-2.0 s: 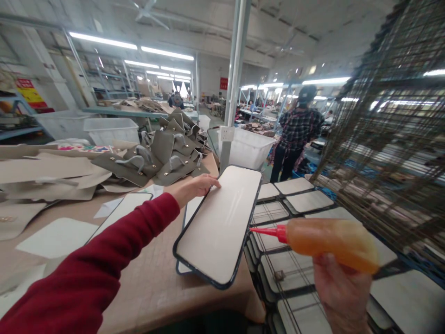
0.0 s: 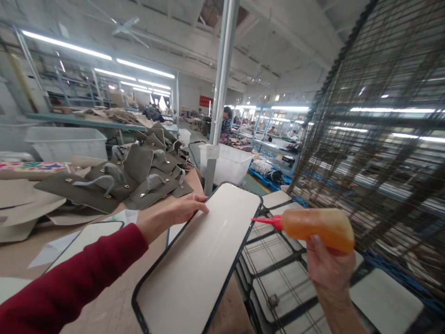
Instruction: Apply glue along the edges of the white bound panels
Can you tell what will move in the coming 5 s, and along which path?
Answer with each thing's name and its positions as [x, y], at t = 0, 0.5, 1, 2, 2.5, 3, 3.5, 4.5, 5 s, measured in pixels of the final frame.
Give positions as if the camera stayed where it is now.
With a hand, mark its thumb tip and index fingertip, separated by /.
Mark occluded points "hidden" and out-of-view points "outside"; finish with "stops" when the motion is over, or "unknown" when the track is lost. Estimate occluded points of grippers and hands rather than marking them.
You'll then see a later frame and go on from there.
glue squeeze bottle with red nozzle: [314, 226] [303, 246] [333, 228] [335, 227] [286, 266] [284, 220] [260, 244] [289, 264] [346, 290]
white panel with dark binding: [200, 260] [201, 258] [201, 252] [201, 261] [204, 257] [207, 256] [207, 253] [235, 252] [276, 268]
left hand: [209, 215]/[218, 206] [211, 213]/[218, 204] [207, 216]/[220, 206] [206, 220]/[220, 208] [208, 214]/[218, 204] [211, 217]/[223, 207] [208, 219]/[221, 210] [238, 222]/[251, 214] [276, 239]/[289, 232]
right hand: [310, 232]/[330, 220] [301, 254]/[318, 235] [328, 232]/[347, 223] [328, 231]/[356, 222] [289, 279]/[299, 253] [282, 225]/[300, 213] [262, 250]/[277, 231] [291, 271]/[315, 256] [345, 298]/[374, 290]

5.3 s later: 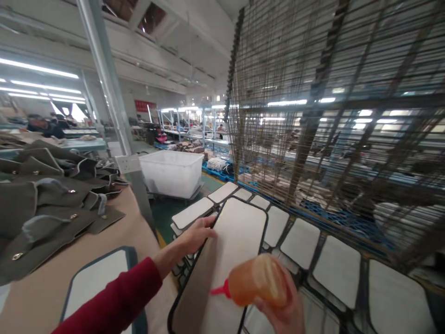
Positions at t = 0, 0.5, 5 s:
glue squeeze bottle with red nozzle: [254, 281] [400, 299] [209, 234]
white panel with dark binding: [221, 267] [237, 279] [207, 228]
left hand: [216, 241]/[232, 224] [237, 253]/[251, 236] [93, 331]/[103, 318]
right hand: [260, 286]/[276, 257] [407, 303]/[394, 288] [211, 236]/[210, 229]

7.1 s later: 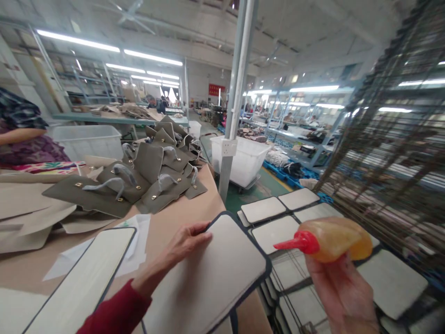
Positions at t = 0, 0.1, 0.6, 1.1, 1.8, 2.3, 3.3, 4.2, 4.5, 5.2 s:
glue squeeze bottle with red nozzle: [331, 239] [366, 249] outside hidden outside outside outside outside outside outside
white panel with dark binding: [205, 283] [204, 281] [229, 302] [229, 326] outside outside outside [184, 320] [184, 319] [202, 329]
left hand: [215, 238]/[218, 235] [229, 241]/[233, 237] [305, 329]/outside outside outside outside/[310, 333] [279, 312]/[287, 308] [257, 275]/[264, 272] [247, 258]/[253, 256] [244, 245]/[250, 237]
right hand: [343, 248]/[330, 231] [387, 261]/[362, 233] outside unknown

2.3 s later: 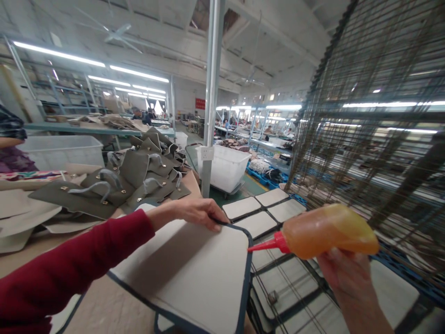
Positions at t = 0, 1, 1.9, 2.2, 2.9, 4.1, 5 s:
glue squeeze bottle with red nozzle: [325, 232] [314, 239] [312, 242] [314, 244] [312, 237] [289, 228] [278, 234]
white panel with dark binding: [184, 269] [171, 267] [163, 255] [162, 257] [176, 266] [177, 278] [171, 284]
left hand: [223, 236]/[232, 238] [214, 227]/[222, 231] [207, 217]/[214, 220] [204, 213]/[210, 214] [205, 209]/[211, 207] [197, 211]/[199, 208] [195, 210]/[196, 208]
right hand: [322, 240]/[332, 219] [310, 248]/[310, 216] [307, 252]/[310, 221] [306, 251]/[320, 230] [303, 240]/[322, 229] [284, 233]/[298, 223] [273, 239]/[286, 225]

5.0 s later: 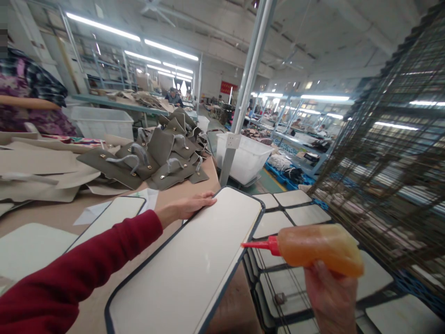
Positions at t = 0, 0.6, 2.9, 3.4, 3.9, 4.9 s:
glue squeeze bottle with red nozzle: [316, 248] [314, 252] [310, 272] [306, 274] [302, 276] [330, 209]
white panel with dark binding: [189, 264] [196, 261] [203, 229] [208, 214] [217, 211] [211, 240]
left hand: [219, 199]/[218, 197] [219, 198]/[219, 195] [204, 184]/[207, 184] [195, 183]/[197, 181] [198, 179]/[200, 178] [218, 183]/[215, 179]
right hand: [310, 253]/[327, 240] [308, 259]/[324, 243] [299, 287]/[310, 264] unknown

